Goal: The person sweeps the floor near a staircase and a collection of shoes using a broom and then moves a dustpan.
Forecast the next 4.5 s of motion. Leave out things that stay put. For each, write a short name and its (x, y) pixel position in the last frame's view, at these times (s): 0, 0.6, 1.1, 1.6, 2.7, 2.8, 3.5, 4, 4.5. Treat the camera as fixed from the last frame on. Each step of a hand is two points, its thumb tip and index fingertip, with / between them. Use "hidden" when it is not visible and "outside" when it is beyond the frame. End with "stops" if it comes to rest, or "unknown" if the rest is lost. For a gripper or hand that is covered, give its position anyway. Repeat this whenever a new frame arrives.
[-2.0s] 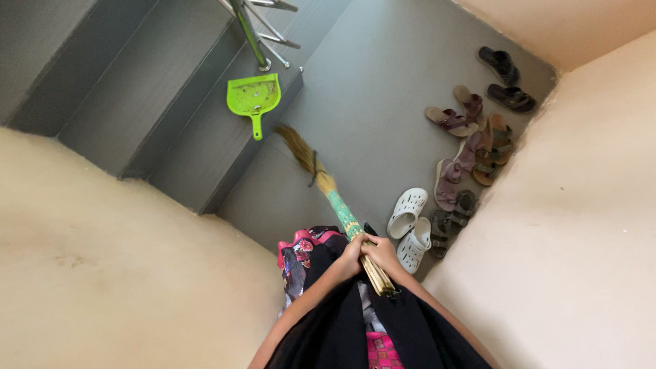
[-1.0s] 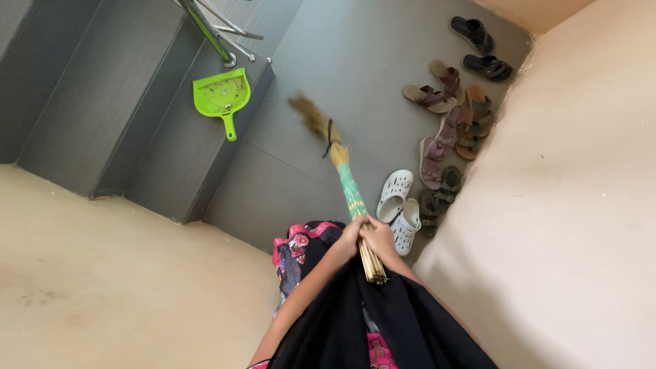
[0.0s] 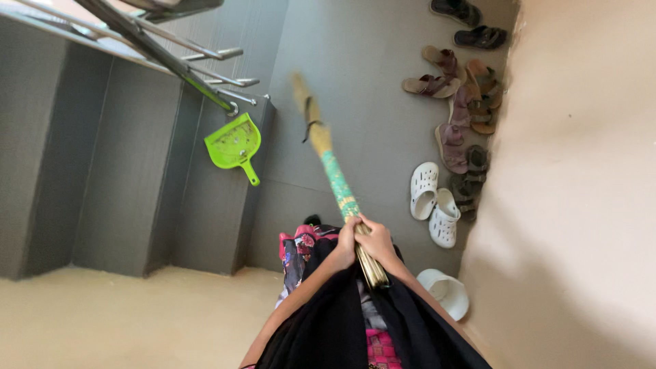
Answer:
straw broom with green wrapped handle: (334, 171) (333, 159) (347, 172) (362, 197) (346, 169) (342, 164) (367, 136) (425, 94) (421, 80)
left hand: (357, 218)/(363, 221) (340, 205)/(346, 208) (354, 215)/(358, 221) (355, 232)/(355, 236) (343, 212)/(341, 219) (343, 207)/(342, 215) (371, 178)/(373, 185) (406, 141)/(408, 151) (438, 158)/(433, 161)
right hand: (354, 233)/(360, 213) (335, 219)/(344, 201) (347, 229)/(357, 214) (344, 236)/(345, 230) (336, 219)/(340, 213) (338, 218)/(343, 211) (369, 185)/(374, 178) (408, 141)/(416, 132) (431, 159)/(436, 140)

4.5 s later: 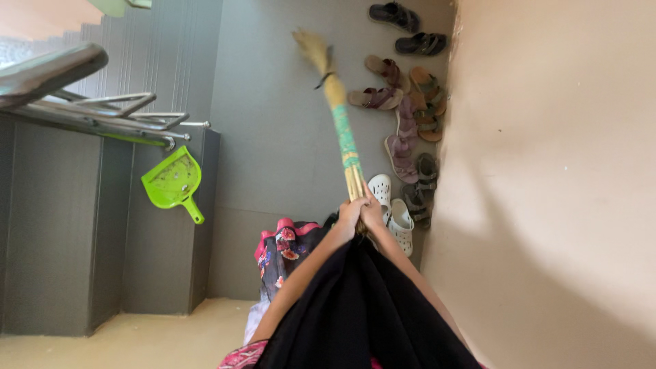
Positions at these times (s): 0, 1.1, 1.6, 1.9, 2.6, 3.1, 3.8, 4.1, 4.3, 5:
straw broom with green wrapped handle: (341, 121) (365, 111) (363, 63) (355, 60) (380, 13) (357, 50) (357, 42) (357, 4) outside outside
left hand: (366, 199)/(364, 199) (369, 178)/(365, 182) (383, 153)/(383, 153) (369, 119)/(371, 127) (403, 83)/(405, 86) (432, 105)/(423, 103) (415, 85)/(418, 84) (432, 63)/(424, 62) (407, 42)/(407, 43) (401, 21)/(403, 24)
right hand: (359, 200)/(363, 179) (366, 182)/(374, 164) (380, 153)/(388, 136) (371, 128)/(374, 114) (404, 89)/(406, 69) (432, 106)/(420, 85) (420, 77)/(407, 61) (432, 54)/(420, 36) (409, 36)/(401, 19) (401, 18)/(391, 2)

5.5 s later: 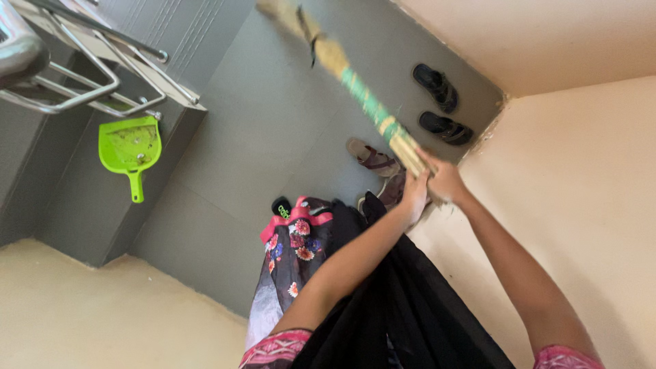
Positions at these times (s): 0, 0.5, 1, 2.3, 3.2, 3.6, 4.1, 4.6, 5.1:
straw broom with green wrapped handle: (356, 86) (335, 87) (354, 112) (346, 162) (321, 194) (326, 209) (360, 156) (307, 141) (297, 118)
left hand: (423, 172)/(418, 164) (387, 145)/(392, 143) (420, 200)/(413, 189) (384, 224)/(384, 226) (358, 280)/(345, 278) (349, 287)/(338, 287) (359, 222)/(358, 225) (359, 211)/(362, 213) (337, 164)/(347, 168)
right hand: (427, 177)/(417, 149) (386, 149)/(378, 131) (418, 205)/(409, 176) (380, 240)/(382, 220) (347, 304)/(352, 278) (339, 302)/(345, 281) (351, 229)/(357, 214) (353, 226)/(352, 202) (339, 186)/(334, 172)

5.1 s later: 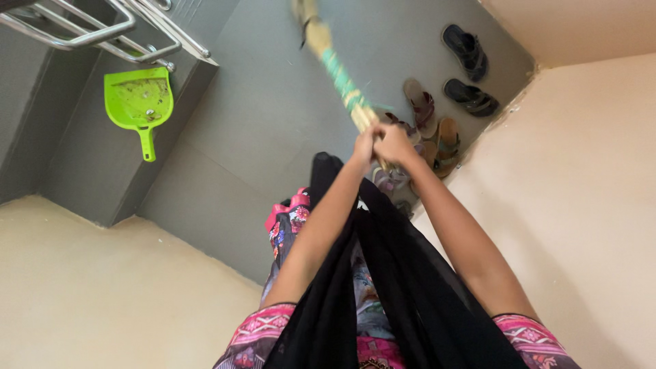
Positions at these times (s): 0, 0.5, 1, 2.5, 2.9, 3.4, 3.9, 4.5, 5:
straw broom with green wrapped handle: (335, 68) (345, 118) (307, 167) (263, 174) (291, 168) (244, 196) (250, 210) (288, 249) (296, 267)
left hand: (373, 123)/(381, 128) (401, 209)/(392, 208) (358, 236)/(353, 237) (290, 250)/(292, 253) (300, 242)/(305, 245) (316, 262)/(327, 267) (296, 263)/(307, 260) (293, 292)/(287, 287) (291, 316)/(281, 302)
right hand: (377, 145)/(371, 130) (396, 229)/(394, 197) (352, 258)/(351, 232) (275, 264)/(281, 246) (282, 256)/(293, 235) (299, 301)/(296, 262) (279, 309)/(288, 278) (269, 324)/(285, 306) (254, 358)/(276, 340)

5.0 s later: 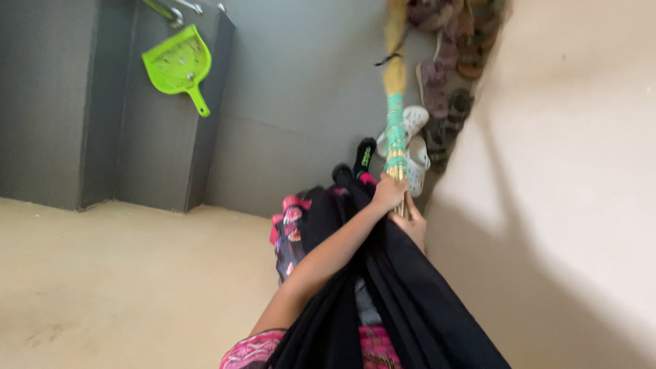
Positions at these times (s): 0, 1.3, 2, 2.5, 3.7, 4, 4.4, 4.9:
straw broom with green wrapped handle: (395, 108) (346, 143) (366, 170) (337, 115) (309, 201) (321, 184) (307, 198) (337, 158)
left hand: (406, 179)/(388, 180) (371, 188)/(356, 195) (381, 214)/(362, 215) (371, 180)/(348, 177) (383, 201)/(377, 206) (380, 191)/(374, 195) (385, 203)/(373, 209) (392, 164)/(381, 175)
right hand: (391, 212)/(404, 192) (372, 225)/(374, 200) (372, 245)/(377, 223) (371, 214)/(375, 186) (420, 225)/(391, 201) (408, 221)/(393, 196) (424, 231)/(402, 207) (419, 202)/(403, 176)

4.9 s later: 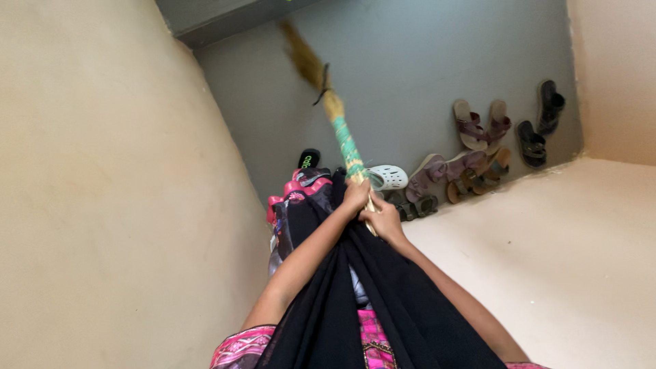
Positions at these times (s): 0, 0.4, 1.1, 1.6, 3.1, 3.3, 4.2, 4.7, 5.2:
straw broom with green wrapped handle: (342, 131) (305, 153) (365, 135) (388, 143) (304, 116) (311, 72) (366, 55) (380, 84) (419, 91)
left hand: (366, 179)/(349, 180) (354, 208)/(339, 209) (390, 199)/(380, 197) (396, 186)/(395, 193) (284, 165)/(275, 151) (286, 122)/(279, 104) (326, 110)/(320, 93) (271, 131)/(273, 128) outside
right hand: (362, 216)/(370, 191) (368, 253)/(367, 224) (391, 243)/(399, 214) (395, 222)/(405, 197) (252, 167)/(267, 163) (257, 118)/(275, 115) (296, 105)/(321, 108) (352, 160)/(349, 164) (412, 150)/(404, 163)

